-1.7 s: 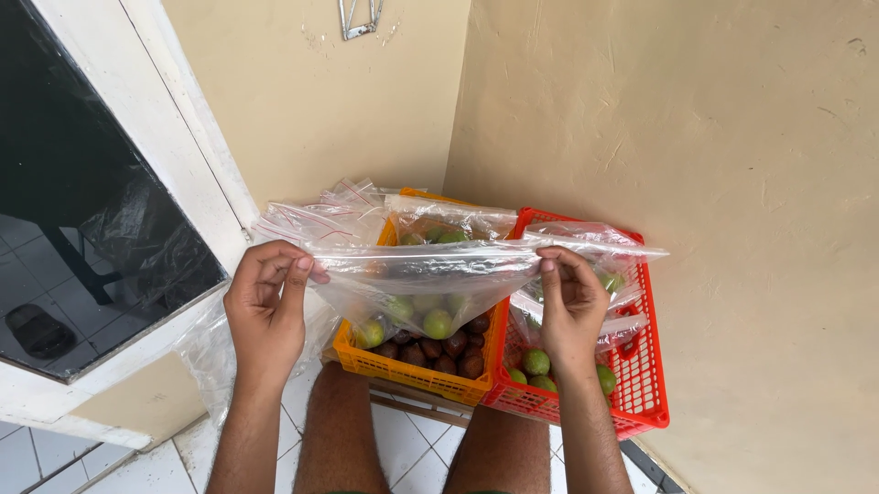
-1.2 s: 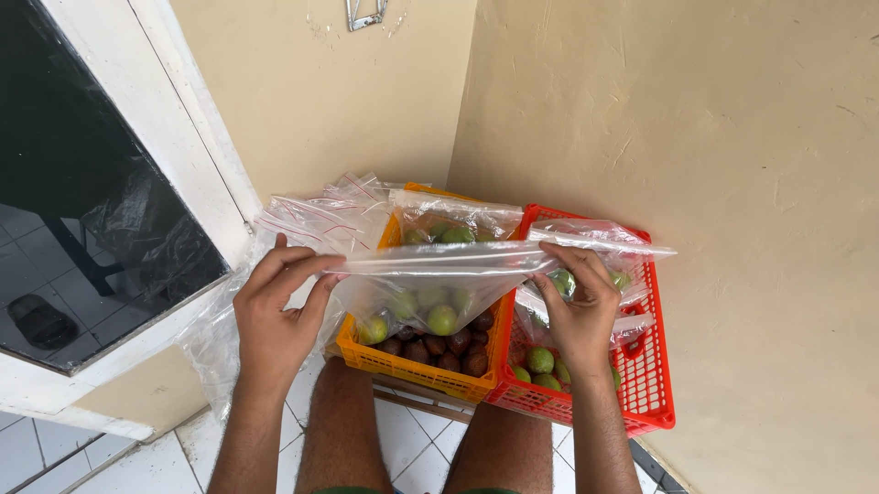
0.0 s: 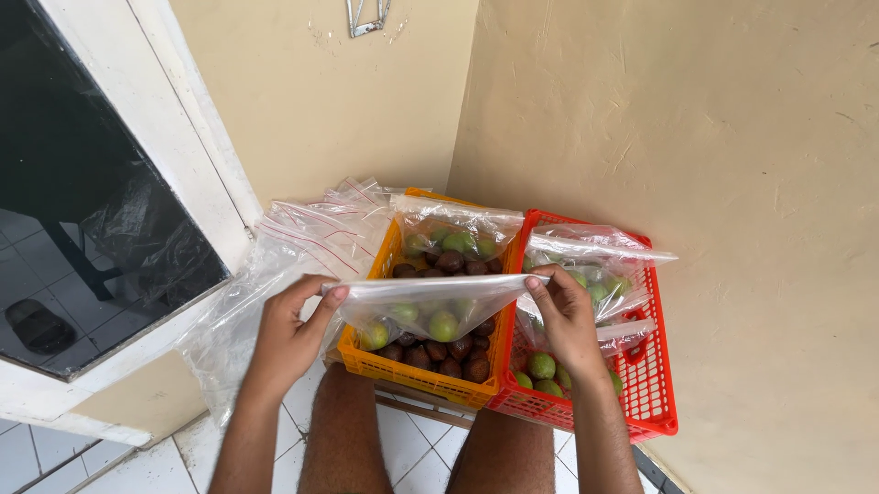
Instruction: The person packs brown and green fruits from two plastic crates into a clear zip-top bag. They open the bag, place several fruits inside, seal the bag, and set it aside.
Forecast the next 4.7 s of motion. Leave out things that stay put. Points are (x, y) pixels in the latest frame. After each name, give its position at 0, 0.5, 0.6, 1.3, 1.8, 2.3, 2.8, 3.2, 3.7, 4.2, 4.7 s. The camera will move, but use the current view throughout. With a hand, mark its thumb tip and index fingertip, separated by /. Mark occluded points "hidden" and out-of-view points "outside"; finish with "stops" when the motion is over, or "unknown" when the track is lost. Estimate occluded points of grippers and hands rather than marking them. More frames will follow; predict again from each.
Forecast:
clear zip-top bag of green fruits: (426, 307) (425, 311) (427, 314) (423, 316) (425, 317) (428, 317) (429, 321) (429, 325) (425, 324) (428, 316) (431, 316)
left hand: (341, 290)/(353, 283) (352, 320)/(352, 303) (350, 312)/(350, 311) (359, 326)/(361, 320) (355, 307)/(374, 311) (377, 316)/(372, 328) (382, 312)/(380, 339) stops
right hand: (532, 282)/(526, 279) (506, 299)/(508, 279) (513, 292)/(511, 285) (491, 310)/(488, 300) (489, 309)/(483, 297) (489, 304)/(486, 315) (484, 304)/(483, 316) (485, 311)/(480, 317) (450, 334)/(458, 296) (396, 352)/(405, 300) (396, 351)/(406, 302)

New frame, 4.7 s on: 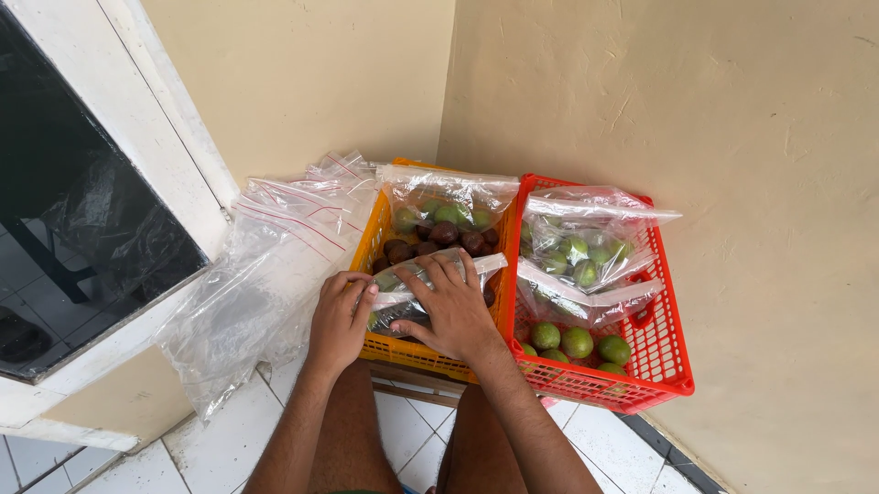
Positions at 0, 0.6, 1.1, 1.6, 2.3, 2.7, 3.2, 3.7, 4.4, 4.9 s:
clear zip-top bag of green fruits: (426, 285) (425, 286) (425, 286) (423, 285) (425, 277) (529, 201) (585, 237) (590, 240) (617, 262) (617, 262)
left hand: (372, 283)/(370, 308) (373, 282)/(371, 307) (372, 282)/(371, 306) (371, 282)/(371, 307) (356, 273)/(368, 278) (425, 286)/(416, 260) (436, 298)/(419, 276) (434, 298)/(418, 280) (432, 297)/(414, 285) (431, 304)/(415, 292)
right hand: (389, 325)/(398, 271) (390, 324)/(398, 272) (390, 324)/(399, 272) (400, 334)/(394, 265) (429, 311)/(390, 260) (544, 248)/(534, 172) (588, 270)/(583, 214) (598, 245)/(599, 179) (501, 290)/(504, 252) (499, 302)/(496, 291)

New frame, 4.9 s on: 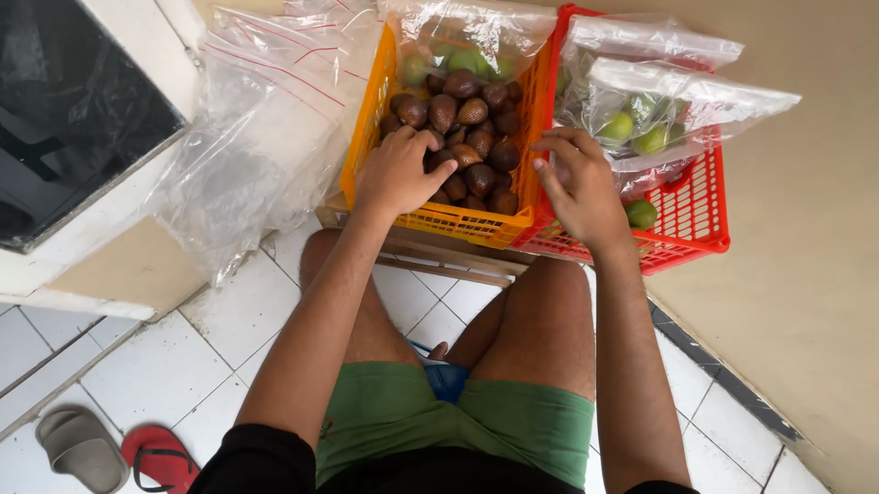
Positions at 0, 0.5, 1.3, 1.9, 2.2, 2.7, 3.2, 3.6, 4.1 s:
empty clear zip-top bag: hidden (256, 145) (253, 133) (582, 44) (553, 109) (481, 42) (509, 80) (531, 85) (528, 72)
left hand: (455, 166)/(435, 155) (454, 166)/(437, 156) (306, 90)/(313, 81) (492, 165)/(530, 182) (444, 162)/(492, 149) (445, 152)/(491, 143) (485, 206)/(501, 148) (526, 207)/(517, 147) (478, 18)/(487, 28)
right hand: (537, 160)/(534, 148) (536, 161)/(533, 150) (536, 160)/(533, 149) (599, 149)/(596, 115) (599, 156)/(587, 123) (553, 180)/(565, 129) (560, 172)/(577, 144) (556, 163)/(579, 156) (548, 170)/(588, 127)

